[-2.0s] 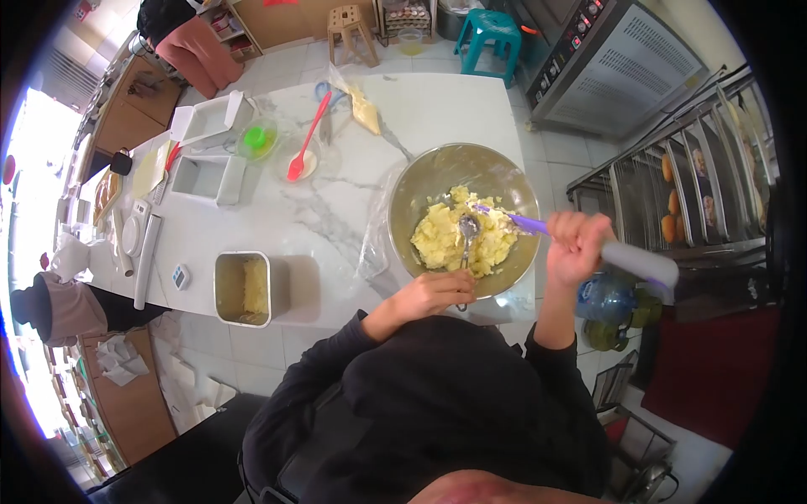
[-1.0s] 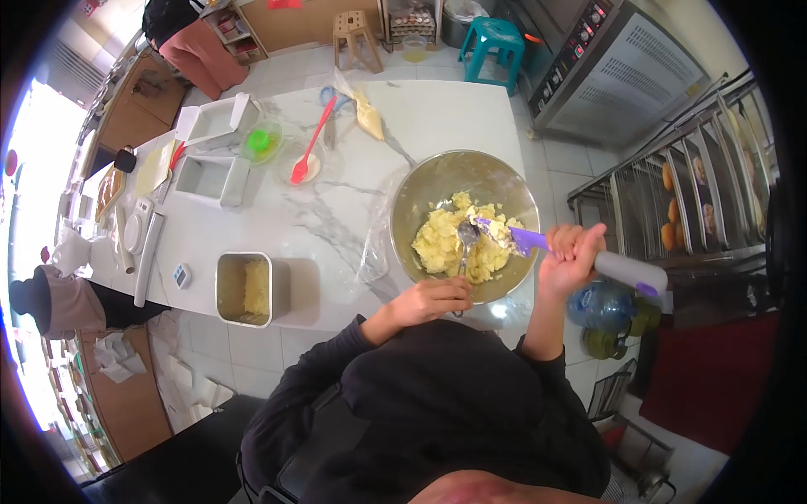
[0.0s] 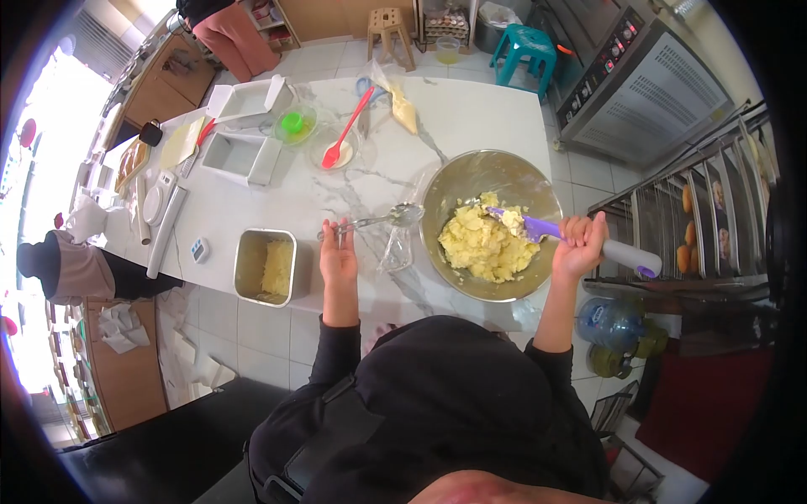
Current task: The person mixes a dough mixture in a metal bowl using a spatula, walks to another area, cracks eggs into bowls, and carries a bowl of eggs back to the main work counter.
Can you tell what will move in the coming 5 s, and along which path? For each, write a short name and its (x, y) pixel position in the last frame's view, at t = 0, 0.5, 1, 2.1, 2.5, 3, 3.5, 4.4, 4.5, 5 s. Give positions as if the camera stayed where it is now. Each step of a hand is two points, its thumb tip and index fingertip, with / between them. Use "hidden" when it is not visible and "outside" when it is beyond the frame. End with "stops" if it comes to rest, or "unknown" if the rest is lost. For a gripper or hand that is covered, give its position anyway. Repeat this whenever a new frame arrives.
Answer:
purple spatula with grey handle: (561, 233) (562, 241) (565, 227) (556, 248) (575, 205) (515, 261) (560, 166) (489, 155) (485, 161) (550, 251)
large metal mixing bowl of dough: (490, 226) (490, 226) (491, 224) (487, 221) (484, 218) (484, 220) (483, 218) (478, 213) stops
left hand: (322, 226)/(326, 220) (332, 204)/(326, 202) (436, 209)/(422, 190) (431, 233)/(426, 202) (431, 238)/(424, 208) (430, 237)/(422, 208) (430, 236)/(424, 208) (432, 220)/(435, 189) (431, 221)/(434, 190) (430, 228)/(432, 199)
right hand: (605, 215)/(589, 240) (600, 229)/(588, 252) (611, 216)/(590, 231) (610, 231)/(593, 259) (616, 188)/(601, 205) (537, 260)/(539, 279) (600, 140)/(585, 166) (493, 121)/(506, 139) (486, 134)/(502, 149) (586, 237)/(590, 260)

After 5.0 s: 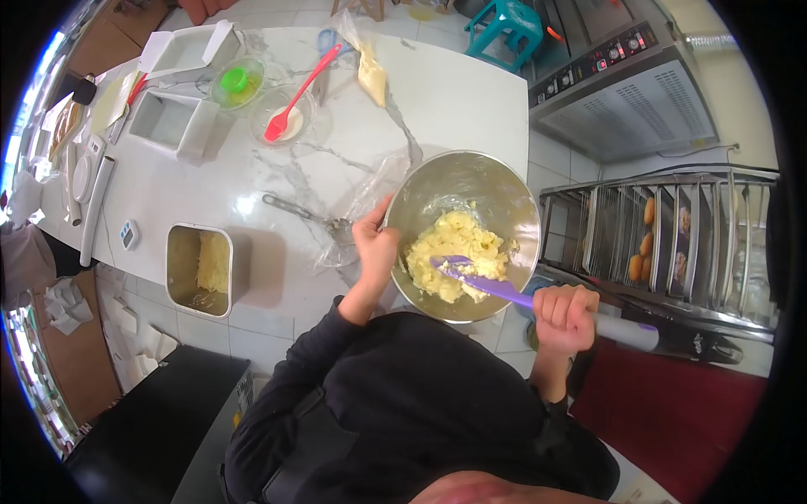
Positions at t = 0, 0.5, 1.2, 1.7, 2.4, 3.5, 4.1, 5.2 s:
purple spatula with grey handle: (536, 304) (509, 232) (453, 318) (510, 294) (539, 288) (522, 245) (539, 185) (505, 291)
large metal mixing bowl of dough: (463, 236) (466, 247) (465, 250) (487, 279) (483, 262) (486, 238) (489, 247) (489, 257)
left hand: (392, 232)/(397, 196) (395, 241)/(391, 206) (399, 254)/(389, 228) (425, 168)/(422, 138) (407, 213)/(406, 187) (406, 216)/(405, 189) (406, 223)/(409, 196) (406, 229)/(409, 201)
right hand: (579, 302)/(574, 320) (544, 212)/(536, 236) (444, 308)/(448, 318) (490, 293)/(497, 304) (571, 290)/(562, 305) (536, 240)/(533, 258) (553, 168)/(553, 189) (527, 299)/(521, 312)

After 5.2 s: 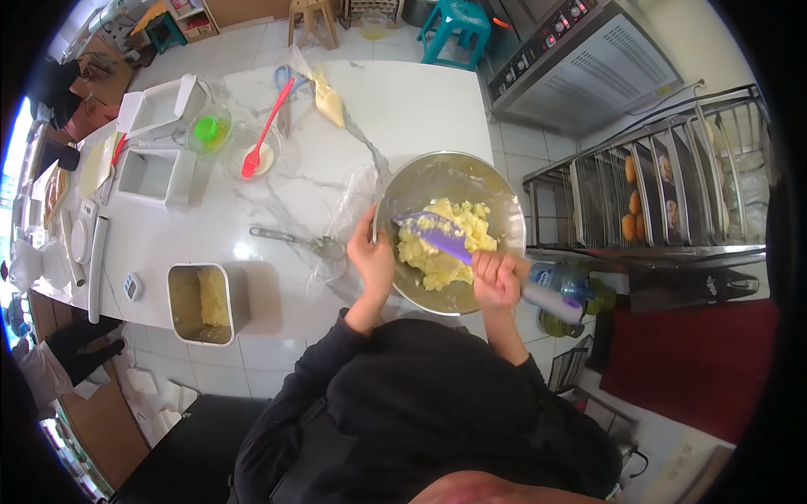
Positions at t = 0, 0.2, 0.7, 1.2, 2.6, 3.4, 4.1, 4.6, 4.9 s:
purple spatula with grey handle: (482, 266) (489, 298) (525, 193) (481, 288) (545, 218) (487, 278) (550, 244) (490, 287) (502, 280)
large metal mixing bowl of dough: (450, 232) (449, 238) (448, 244) (449, 244) (446, 247) (453, 245) (457, 249) (451, 246) (445, 246)
right hand: (504, 268)/(504, 283) (523, 304)/(516, 316) (554, 166)/(548, 190) (506, 296)/(504, 309) (593, 214)/(572, 235) (498, 287)/(501, 300) (597, 235)/(574, 254) (521, 294)/(512, 310) (538, 296)/(539, 296)

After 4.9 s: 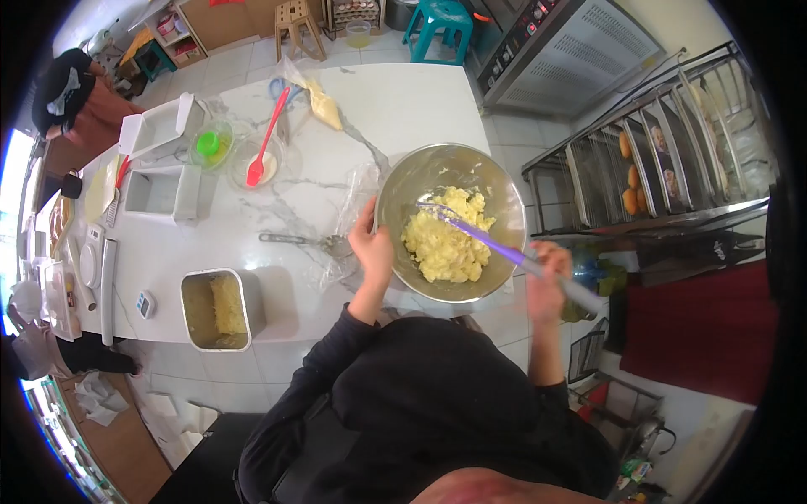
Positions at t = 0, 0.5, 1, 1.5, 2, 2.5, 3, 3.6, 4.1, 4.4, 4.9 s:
purple spatula with grey handle: (509, 253) (503, 245) (534, 222) (492, 297) (438, 293) (474, 250) (486, 265) (505, 286) (532, 233) (462, 232) (519, 262)
large metal mixing bowl of dough: (450, 222) (447, 221) (427, 218) (431, 210) (422, 211) (419, 208) (420, 210) (423, 219) (421, 218) stops
left hand: (386, 221)/(380, 201) (392, 220)/(389, 186) (379, 224)/(393, 181) (380, 218)/(388, 174) (361, 236)/(356, 192) (356, 236)/(341, 202) (356, 234)/(342, 202) (358, 230)/(347, 202) (362, 226)/(352, 201) (358, 238)/(349, 203) (359, 231)/(350, 200)
right hand: (546, 265)/(548, 265) (537, 278)/(525, 249) (545, 243)/(558, 240) (498, 299)/(506, 324) (458, 296)/(462, 320) (508, 245)/(508, 261) (526, 276)/(520, 285) (529, 329)/(531, 321) (565, 265)/(554, 248) (495, 246)/(478, 234) (556, 270)/(541, 260)

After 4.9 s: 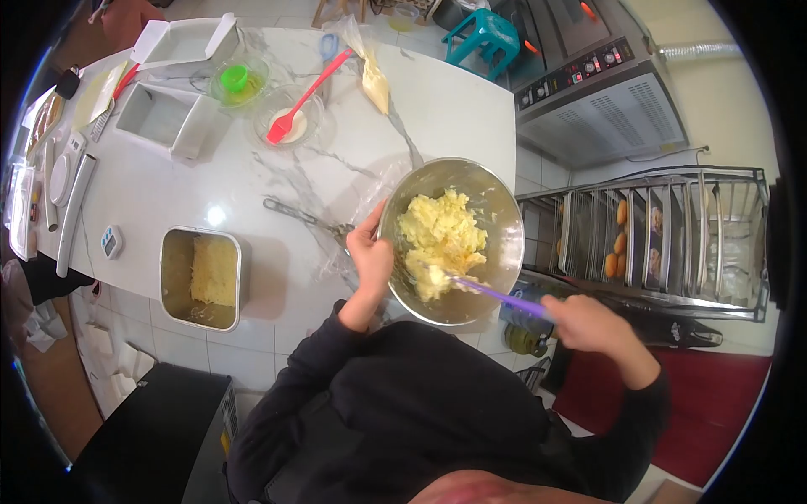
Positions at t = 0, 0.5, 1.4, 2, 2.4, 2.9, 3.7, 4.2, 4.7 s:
purple spatula with grey handle: (535, 309) (509, 260) (560, 254) (480, 282) (517, 348) (480, 352) (545, 384) (520, 331) (537, 374)
large metal mixing bowl of dough: (451, 241) (449, 235) (455, 240) (457, 241) (465, 241) (472, 243) (464, 240) stops
left hand: (389, 234)/(389, 198) (388, 238)/(390, 199) (399, 225)/(398, 198) (396, 239)/(399, 200) (399, 223)/(404, 190) (412, 219)/(411, 193) (400, 224)/(405, 188) (397, 214)/(408, 177) (396, 209)/(409, 174)
right hand: (565, 325)/(555, 313) (532, 277)/(521, 267) (580, 277)/(578, 272) (496, 308)/(484, 284) (533, 374)/(528, 358) (484, 377)/(490, 364) (535, 414)/(531, 406) (526, 339)/(517, 353) (544, 383)/(540, 397)

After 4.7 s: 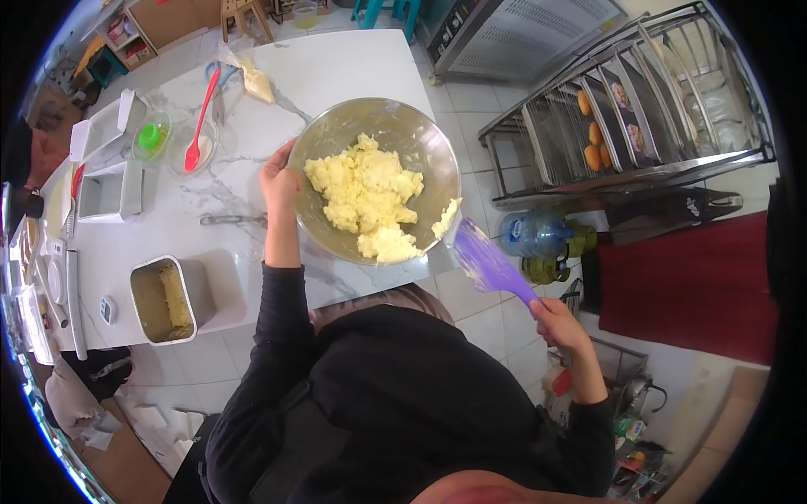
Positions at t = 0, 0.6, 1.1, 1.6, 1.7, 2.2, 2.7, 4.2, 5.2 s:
purple spatula with grey handle: (523, 291) (520, 234) (452, 303) (426, 273) (429, 262) (421, 173) (417, 168) (358, 130) (427, 172)
large metal mixing bowl of dough: (375, 180) (377, 192) (391, 193) (379, 174) (378, 176) (355, 164) (344, 167) (333, 158) (352, 174)
left hand: (293, 176)/(296, 140) (325, 179)/(331, 137) (349, 193)/(362, 147) (319, 197)/(314, 158) (315, 199)/(310, 161) (293, 197)/(281, 167) (290, 195)/(278, 168) (294, 195)/(282, 166) (229, 232)/(235, 214)
right hand: (534, 300)/(538, 318) (525, 246)/(536, 252) (453, 309)/(463, 330) (443, 265)/(450, 284) (451, 254)/(456, 266) (457, 143)/(436, 151) (472, 127)/(463, 139) (381, 89)/(402, 117) (430, 205)/(436, 192)

